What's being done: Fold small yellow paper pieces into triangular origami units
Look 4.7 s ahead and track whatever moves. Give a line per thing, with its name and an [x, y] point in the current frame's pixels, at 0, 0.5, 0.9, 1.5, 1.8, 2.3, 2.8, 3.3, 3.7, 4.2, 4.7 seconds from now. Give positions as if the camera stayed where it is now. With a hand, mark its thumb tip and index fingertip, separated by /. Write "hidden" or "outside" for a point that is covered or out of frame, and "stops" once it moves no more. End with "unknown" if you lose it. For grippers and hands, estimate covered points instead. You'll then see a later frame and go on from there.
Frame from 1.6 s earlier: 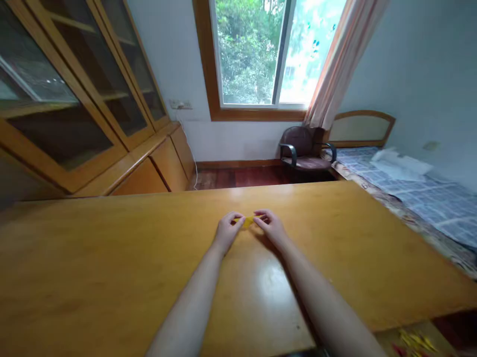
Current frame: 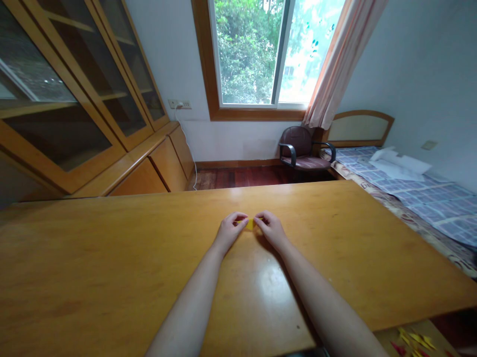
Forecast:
small yellow origami paper: [250, 224] [250, 225] [249, 222] [251, 221] [254, 218] [255, 219] [254, 219] [253, 217] stops
right hand: [256, 219]/[255, 222] [254, 222]/[252, 224] [262, 215]/[261, 218] [258, 216]/[258, 223] [262, 213]/[263, 222] [263, 213]/[264, 221] [262, 213]/[263, 222] [259, 215]/[259, 223] [257, 217]/[254, 222] stops

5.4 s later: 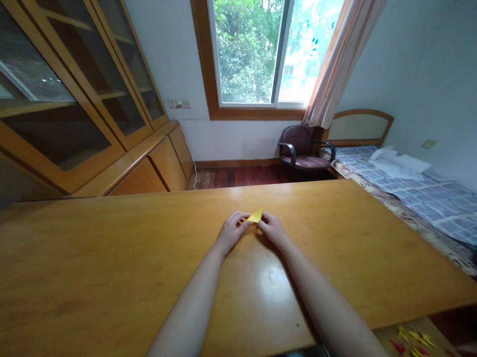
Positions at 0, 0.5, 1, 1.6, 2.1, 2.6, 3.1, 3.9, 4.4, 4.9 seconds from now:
small yellow origami paper: [256, 216] [248, 223] [247, 222] [246, 220] [248, 218] [249, 214] [250, 213] [248, 219] stops
left hand: [251, 222]/[253, 218] [247, 221]/[249, 214] [245, 218]/[245, 210] [244, 216]/[243, 209] [244, 219]/[245, 210] [252, 225]/[251, 218] [248, 219]/[249, 223] [250, 223]/[247, 217] [249, 224]/[251, 214] [249, 224]/[250, 214]
right hand: [256, 220]/[253, 220] [250, 226]/[256, 232] [254, 220]/[254, 218] [255, 228]/[249, 222] [253, 226]/[248, 223] [255, 220]/[253, 220] stops

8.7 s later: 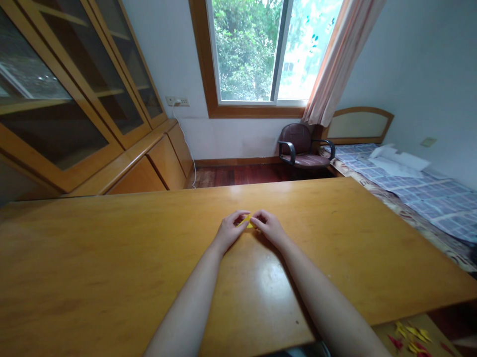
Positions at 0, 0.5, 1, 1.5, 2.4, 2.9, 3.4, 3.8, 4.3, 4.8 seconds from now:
left hand: [249, 222]/[250, 215] [248, 221]/[249, 217] [248, 220]/[248, 220] [248, 221]/[248, 216] [247, 220]/[247, 212] [247, 220]/[247, 212] [244, 217]/[241, 208] [242, 216]/[240, 207] [246, 220]/[245, 210] [248, 221]/[249, 213]
right hand: [252, 219]/[253, 222] [251, 220]/[253, 223] [251, 222]/[252, 224] [253, 219]/[255, 222] [250, 223]/[252, 219] [251, 222]/[253, 218] [256, 216]/[259, 213] [259, 213]/[262, 209] [250, 222]/[251, 216] [252, 219]/[253, 221]

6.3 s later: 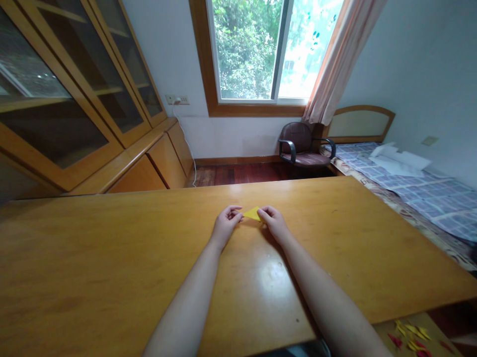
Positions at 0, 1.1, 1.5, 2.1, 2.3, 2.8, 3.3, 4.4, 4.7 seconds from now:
small yellow origami paper: [253, 214] [254, 219] [253, 221] [250, 226] [251, 223] [249, 216] [254, 211] [250, 214] [249, 216]
left hand: [243, 214]/[242, 209] [246, 223]/[254, 218] [245, 224]/[254, 218] [249, 222]/[253, 219] [247, 222]/[251, 220] [247, 220]/[247, 221] [250, 222]/[252, 222] [250, 222]/[250, 223] [250, 224]/[248, 228]
right hand: [259, 211]/[259, 216] [257, 214]/[258, 219] [256, 216]/[258, 220] [254, 220]/[256, 225] [255, 217]/[256, 224] [252, 221]/[252, 220] [257, 216]/[257, 219] stops

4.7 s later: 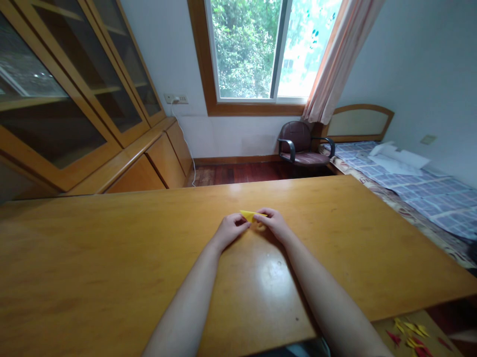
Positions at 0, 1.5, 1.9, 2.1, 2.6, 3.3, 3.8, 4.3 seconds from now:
left hand: [249, 223]/[248, 227] [248, 220]/[248, 222] [243, 215]/[243, 218] [237, 210]/[238, 213] [244, 215]/[244, 219] [243, 213]/[244, 219] [247, 220]/[248, 225] [245, 217]/[246, 221]

